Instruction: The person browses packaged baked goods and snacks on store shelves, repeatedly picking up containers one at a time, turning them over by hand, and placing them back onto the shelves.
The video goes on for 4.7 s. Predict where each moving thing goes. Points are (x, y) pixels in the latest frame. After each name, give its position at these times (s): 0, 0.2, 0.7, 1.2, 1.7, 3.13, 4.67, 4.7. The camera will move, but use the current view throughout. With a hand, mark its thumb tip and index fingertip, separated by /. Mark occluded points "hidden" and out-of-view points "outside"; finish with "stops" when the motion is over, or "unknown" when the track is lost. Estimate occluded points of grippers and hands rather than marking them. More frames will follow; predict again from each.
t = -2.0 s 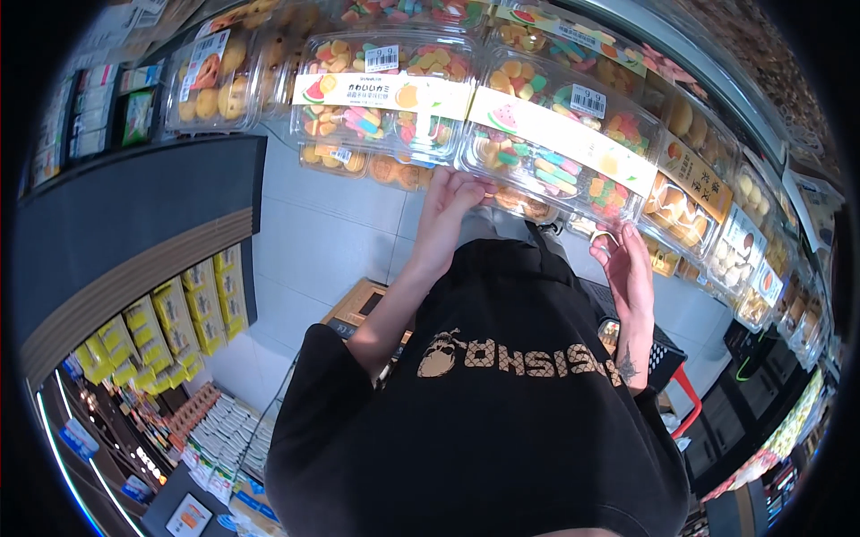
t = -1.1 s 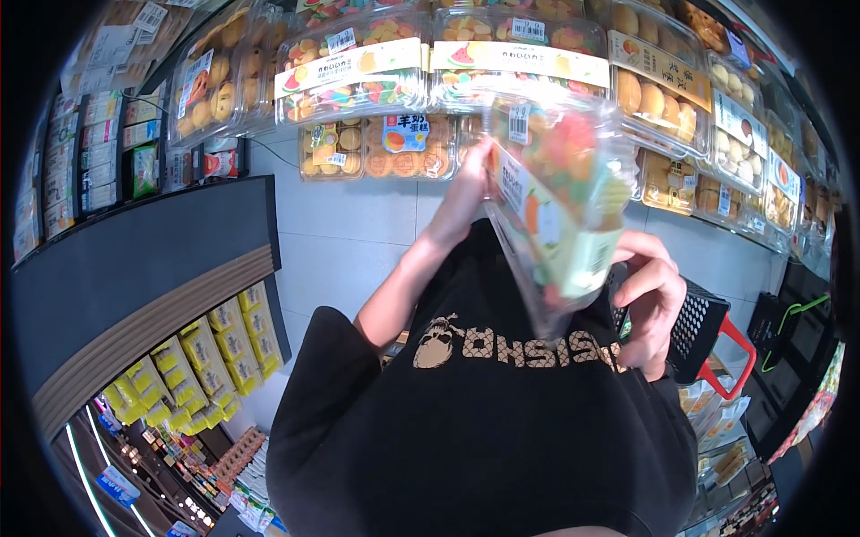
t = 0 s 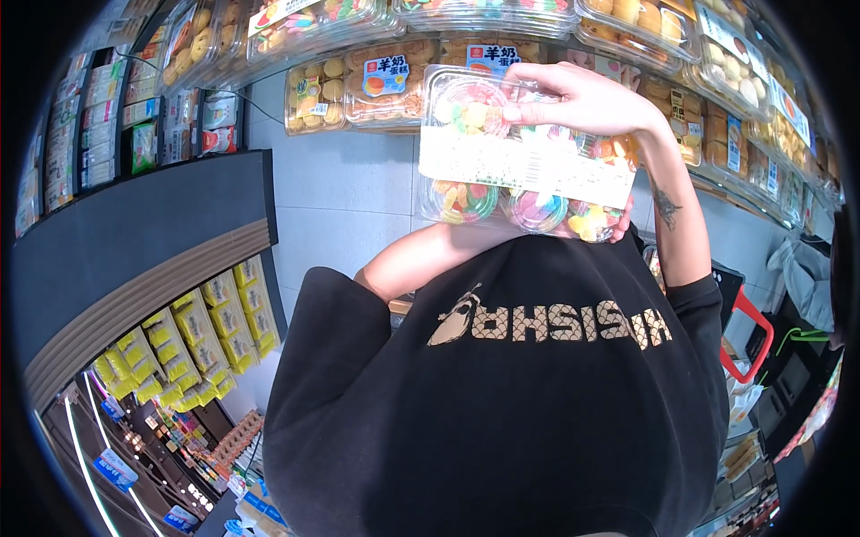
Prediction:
clear box of colorful gummy candy: (527, 156) (524, 156) (525, 153) (526, 148) (525, 148) (525, 149) outside outside
left hand: (600, 177)/(624, 199) (598, 178)/(624, 201) (596, 174)/(625, 201) (595, 171)/(624, 201) (594, 173)/(624, 203) (594, 173)/(623, 204) (401, 25)/(415, 19) (400, 23)/(413, 16)
right hand: (513, 117)/(509, 97) (509, 103)/(505, 95) (504, 97)/(514, 95) (505, 92)/(510, 79) (503, 92)/(516, 92) (506, 91)/(512, 71) (613, 51)/(577, 52) (600, 42)/(571, 45)

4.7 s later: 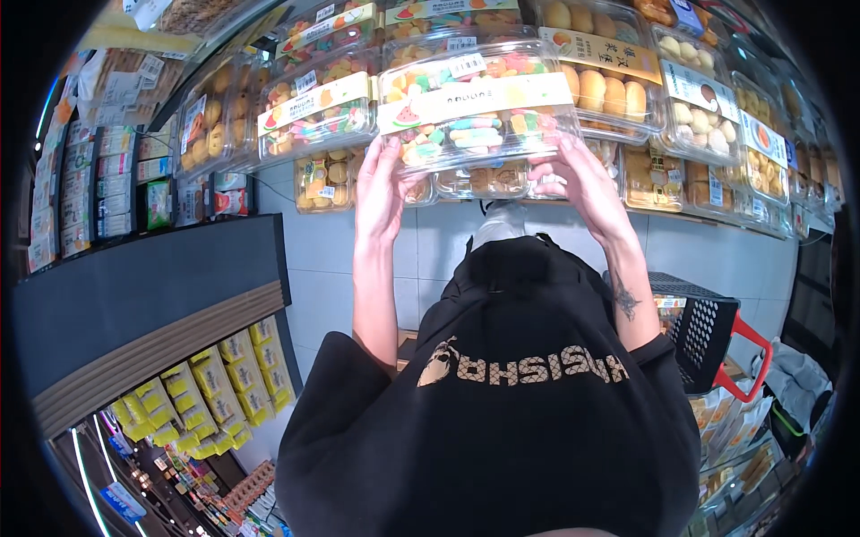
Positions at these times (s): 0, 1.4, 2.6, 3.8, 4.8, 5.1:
clear box of goat milk cakes with blue label: (481, 181) (481, 181) (481, 181) (475, 182) (360, 346) (376, 351)
left hand: (393, 140)/(404, 126) (403, 127)/(392, 116) (449, 263)/(452, 262) (457, 206)/(459, 206) (420, 298)/(455, 281) (413, 301)/(453, 289)
right hand: (567, 140)/(543, 142) (599, 135)/(592, 126) (564, 295)/(566, 296) (537, 201)/(533, 195) (458, 294)/(472, 215) (455, 306)/(452, 239)

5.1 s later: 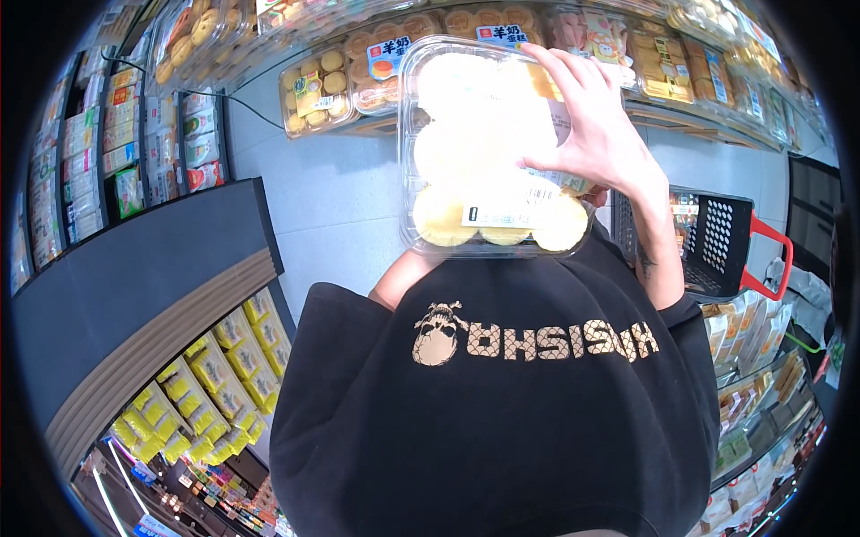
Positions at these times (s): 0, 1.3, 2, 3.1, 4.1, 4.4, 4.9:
clear box of goat milk cakes with blue label: (497, 148) (510, 53) (498, 47) (510, 48) stops
left hand: (484, 146)/(522, 138) (466, 56)/(463, 71) (479, 68)/(453, 52) (460, 195)/(461, 196) (531, 198)/(528, 200) (560, 195)/(556, 196) (570, 184)/(564, 182)
right hand: (534, 150)/(538, 50) (566, 79)/(553, 73) (534, 75)/(550, 68) (584, 192)/(585, 194) (619, 251)/(618, 250) (621, 257)/(618, 259) (631, 247)/(625, 250)

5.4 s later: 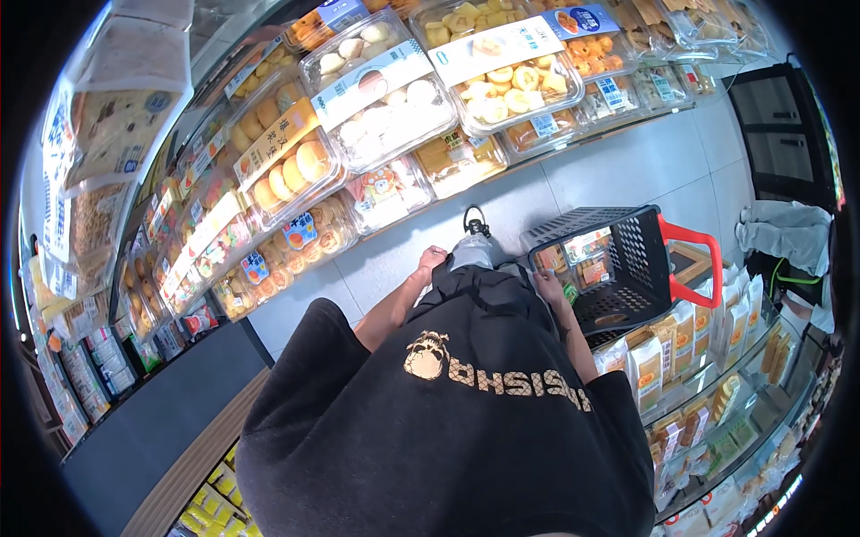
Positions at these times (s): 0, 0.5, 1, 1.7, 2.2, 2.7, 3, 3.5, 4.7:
clear box of small yellow pastries: (500, 56) (500, 56) (500, 56) (493, 71) (485, 74) (499, 68) (525, 74) (545, 136) (536, 80)
left hand: (445, 253)/(445, 255) (456, 246)/(455, 248) (456, 225)/(454, 221) (475, 137)/(478, 141) (473, 129)/(476, 141) (486, 136)/(483, 143) (499, 152)/(494, 144) (489, 137)/(535, 131) (511, 118)/(490, 119)
right hand: (535, 274)/(538, 278) (542, 269)/(546, 265) (551, 232)/(548, 231) (562, 91)/(566, 60) (555, 99)/(552, 79) (568, 88)/(556, 70) (603, 115)/(604, 78) (641, 110)/(624, 36) (608, 146)/(598, 99)

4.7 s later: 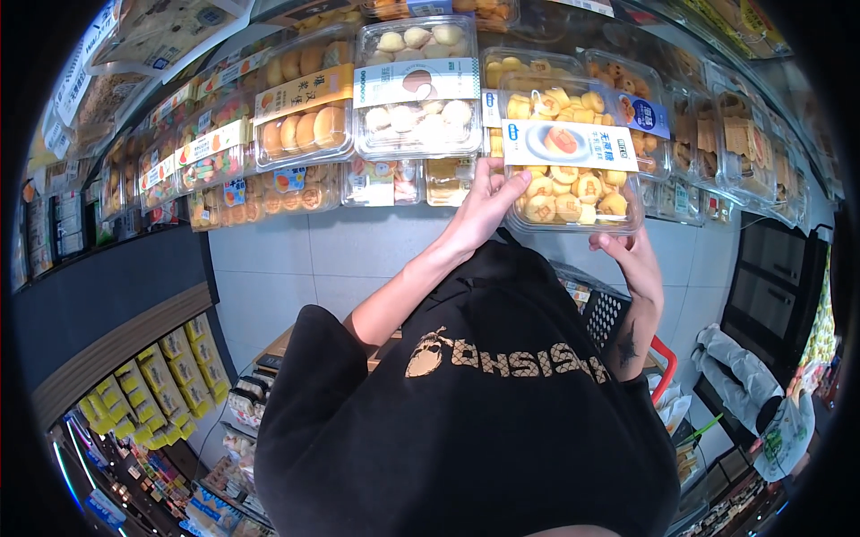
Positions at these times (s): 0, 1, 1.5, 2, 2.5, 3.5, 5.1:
clear box of small yellow pastries: (567, 152) (541, 102) (546, 93) stops
clear box of white coconut balls: (418, 89) (418, 89) (418, 89) (418, 89) (423, 112) (386, 190) (421, 114)
left hand: (526, 177)/(508, 165) (490, 175)/(490, 172) (430, 174)/(455, 176) (377, 168)/(390, 163) (384, 177)/(402, 172) (376, 180)/(379, 153) (382, 177)/(357, 131)
right hand: (599, 240)/(614, 192) (571, 175)/(565, 162) (570, 195)/(585, 179) (504, 188)/(490, 160) (483, 181)/(473, 165) (473, 203)/(486, 150) (469, 176)/(465, 163)

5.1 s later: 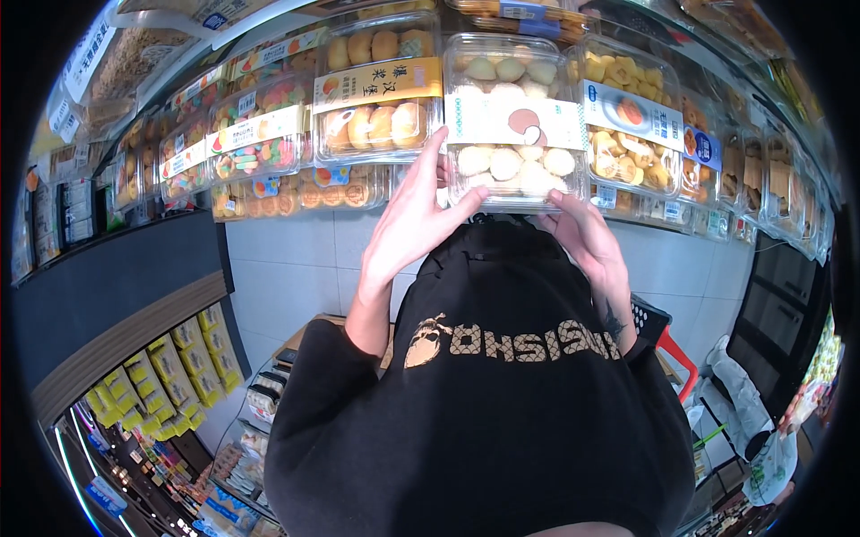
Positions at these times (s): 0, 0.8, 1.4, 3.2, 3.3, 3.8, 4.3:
clear box of small yellow pastries: (633, 118) (633, 118) (633, 118) (662, 204) (653, 195) (630, 147) (616, 126)
clear box of white coconut balls: (513, 125) (512, 107) stops
left hand: (471, 187)/(443, 133) outside (641, 263)/(645, 241) (630, 251)/(610, 214) (625, 234)/(607, 208) (581, 193)/(574, 186) (523, 162)/(524, 159)
right hand: (555, 195)/(546, 179) (549, 209)/(547, 204) (667, 210)/(657, 202) (682, 250)/(681, 220) (684, 241)/(677, 219) (676, 214)/(666, 190) (666, 193)/(660, 164)

